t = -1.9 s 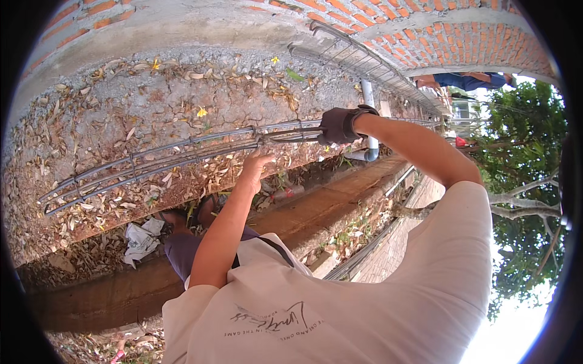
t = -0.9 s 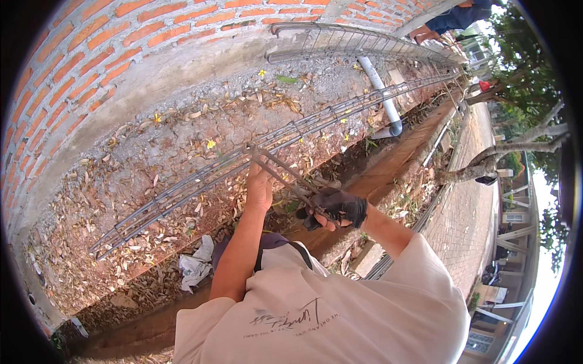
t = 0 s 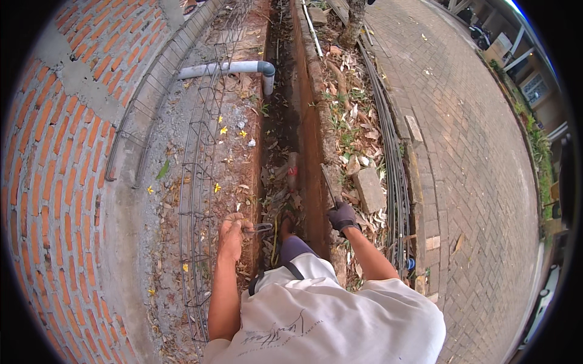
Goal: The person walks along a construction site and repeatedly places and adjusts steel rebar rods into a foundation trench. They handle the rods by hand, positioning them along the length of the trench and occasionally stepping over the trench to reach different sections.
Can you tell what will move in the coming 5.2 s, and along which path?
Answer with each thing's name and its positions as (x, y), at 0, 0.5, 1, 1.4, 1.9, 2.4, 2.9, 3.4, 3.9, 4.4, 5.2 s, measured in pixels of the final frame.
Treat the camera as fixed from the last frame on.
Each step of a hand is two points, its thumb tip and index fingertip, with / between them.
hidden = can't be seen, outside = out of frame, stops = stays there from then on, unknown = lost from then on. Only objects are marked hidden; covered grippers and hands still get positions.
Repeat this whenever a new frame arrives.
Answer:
steel pincers: (330, 189) (302, 145) (298, 115) (355, 150) (356, 163) (354, 129) (350, 91) hidden hidden hidden hidden
bundle of thin tie wire: (257, 227) (290, 148) (287, 102) (238, 71) (234, 75) (230, 54) (254, 30) (279, 21) (276, 4) (278, 1) hidden
left hand: (239, 220)/(241, 213) (290, 144)/(294, 142) (285, 95)/(290, 93) (238, 66)/(243, 67) (235, 72)/(239, 74) (233, 51)/(236, 51) (256, 27)/(258, 28) (276, 16)/(279, 16) (273, 3)/(275, 2) (264, 5)/(262, 6) (238, 16)/(237, 18)
right hand: (332, 211)/(336, 202) (306, 158)/(302, 147) (300, 122)/(295, 119) (341, 149)/(354, 151) (348, 162)/(356, 165) (350, 131)/(354, 138) (347, 89)/(348, 95) (347, 52)/(348, 56) (282, 5)/(281, 7) (283, 1)/(283, 3) (295, 3)/(296, 5)

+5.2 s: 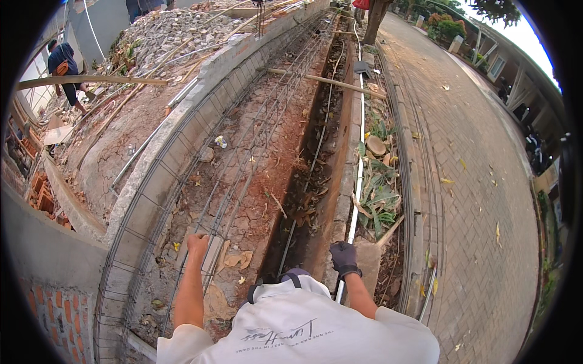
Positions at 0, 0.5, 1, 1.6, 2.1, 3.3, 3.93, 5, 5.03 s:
bundle of thin tie wire: hidden hidden hidden hidden (247, 182) (244, 154) hidden hidden hidden
long steel rebar cage: (228, 187) (228, 187) (226, 188) (221, 170) (218, 175) (221, 167) (220, 176) stops
left hand: (206, 238)/(206, 238) (206, 237)/(201, 237) (238, 224)/(233, 220) (225, 206)/(221, 205) (233, 208)/(227, 209) (224, 196)/(217, 194) stops
right hand: (333, 245)/(332, 249) (318, 224)/(320, 228) (336, 201)/(338, 203) (275, 179)/(274, 185) (248, 179)/(245, 181) (249, 157)/(250, 155) (240, 168)/(243, 166) (241, 177)/(243, 176) (242, 177)/(244, 177)

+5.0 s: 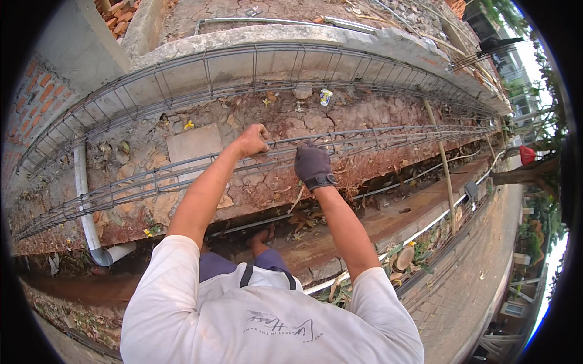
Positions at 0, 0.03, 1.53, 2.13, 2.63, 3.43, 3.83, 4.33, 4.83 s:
bundle of thin tie wire: hidden hidden hidden hidden (319, 146) (305, 150) (286, 140) stops
long steel rebar cage: (281, 151) (281, 151) (279, 149) (277, 149) (277, 150) (271, 152) (267, 152) (270, 151) (276, 148)
right hand: (300, 154)/(302, 154) (300, 155)/(302, 155) (310, 179)/(310, 172) (314, 172)/(317, 167) (314, 152)/(318, 157) (300, 149)/(305, 154) (283, 139)/(286, 145) (289, 127)/(293, 134) (293, 132)/(297, 139)

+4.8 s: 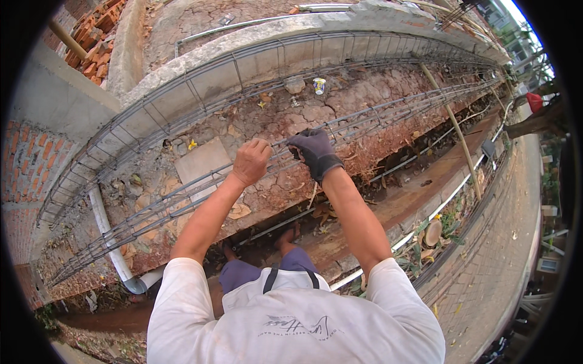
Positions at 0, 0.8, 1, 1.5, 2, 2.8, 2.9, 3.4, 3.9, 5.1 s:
long steel rebar cage: (275, 155) (274, 154) (275, 154) (275, 157) (271, 156) (279, 153) (280, 153) (283, 154) (281, 151) (266, 126)
left hand: (265, 156)/(267, 153) (271, 145)/(268, 145) (275, 146)/(278, 141) (282, 158)/(273, 139) (286, 155)/(265, 135) (277, 156)/(241, 139) (276, 156)/(242, 138) (273, 155)/(259, 134) (274, 146)/(270, 149) (279, 103)/(281, 100)
right hand: (287, 136)/(293, 143) (274, 133)/(278, 137) (276, 136)/(280, 142) (282, 133)/(284, 142) (279, 145)/(283, 150) (280, 123)/(284, 124) (294, 126)/(298, 125) (311, 155)/(316, 161) (319, 162)/(334, 155) (180, 342)/(179, 352)

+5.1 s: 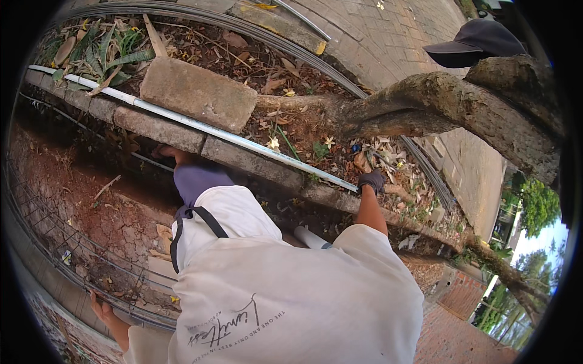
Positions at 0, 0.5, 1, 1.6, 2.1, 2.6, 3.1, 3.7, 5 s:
steel pincers: hidden (380, 168) (79, 187) (54, 262) (63, 283) (67, 284) (66, 278) (58, 264) (57, 262)
long steel rebar cage: (105, 278) (108, 284) (108, 308) (108, 308) (97, 288) (95, 284) (97, 283) (98, 284) (114, 276)
left hand: (88, 287)/(89, 283) (91, 286)/(94, 288) (86, 203)/(62, 203) (60, 278)/(63, 278) (95, 275)/(98, 278) (96, 272)/(99, 272) (96, 273)/(99, 273) (96, 273)/(98, 269) (89, 271)/(90, 268)
right hand: (363, 177)/(379, 170) (377, 165)/(378, 163) (103, 198)/(104, 188) (59, 249)/(62, 235) (39, 270)/(50, 290) (48, 282)/(55, 294) (46, 275)/(39, 270) (44, 256)/(42, 251) (29, 252)/(36, 257)

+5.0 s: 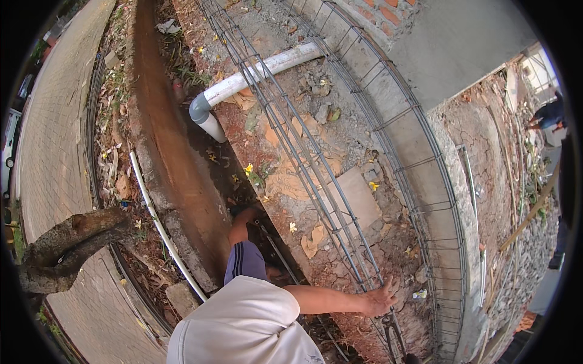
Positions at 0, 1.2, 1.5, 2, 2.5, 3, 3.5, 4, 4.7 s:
steel pincers: (394, 335) (401, 360) (411, 351) (412, 349) (413, 347) (406, 336) (344, 360) (286, 347) outside
long steel rebar cage: (369, 282) (388, 325) (394, 332) (399, 344) stops
left hand: (383, 304)/(381, 302) (390, 355)/(408, 348) (399, 348)/(404, 341) (387, 354)/(413, 342) (398, 343)/(412, 334) (390, 336)/(405, 331) (373, 355)/(379, 355) outside outside
right hand: outside/(400, 356) outside (416, 355)/(428, 345) outside (418, 346)/(438, 340) (406, 350)/(411, 347) outside (254, 351)/(253, 342) outside

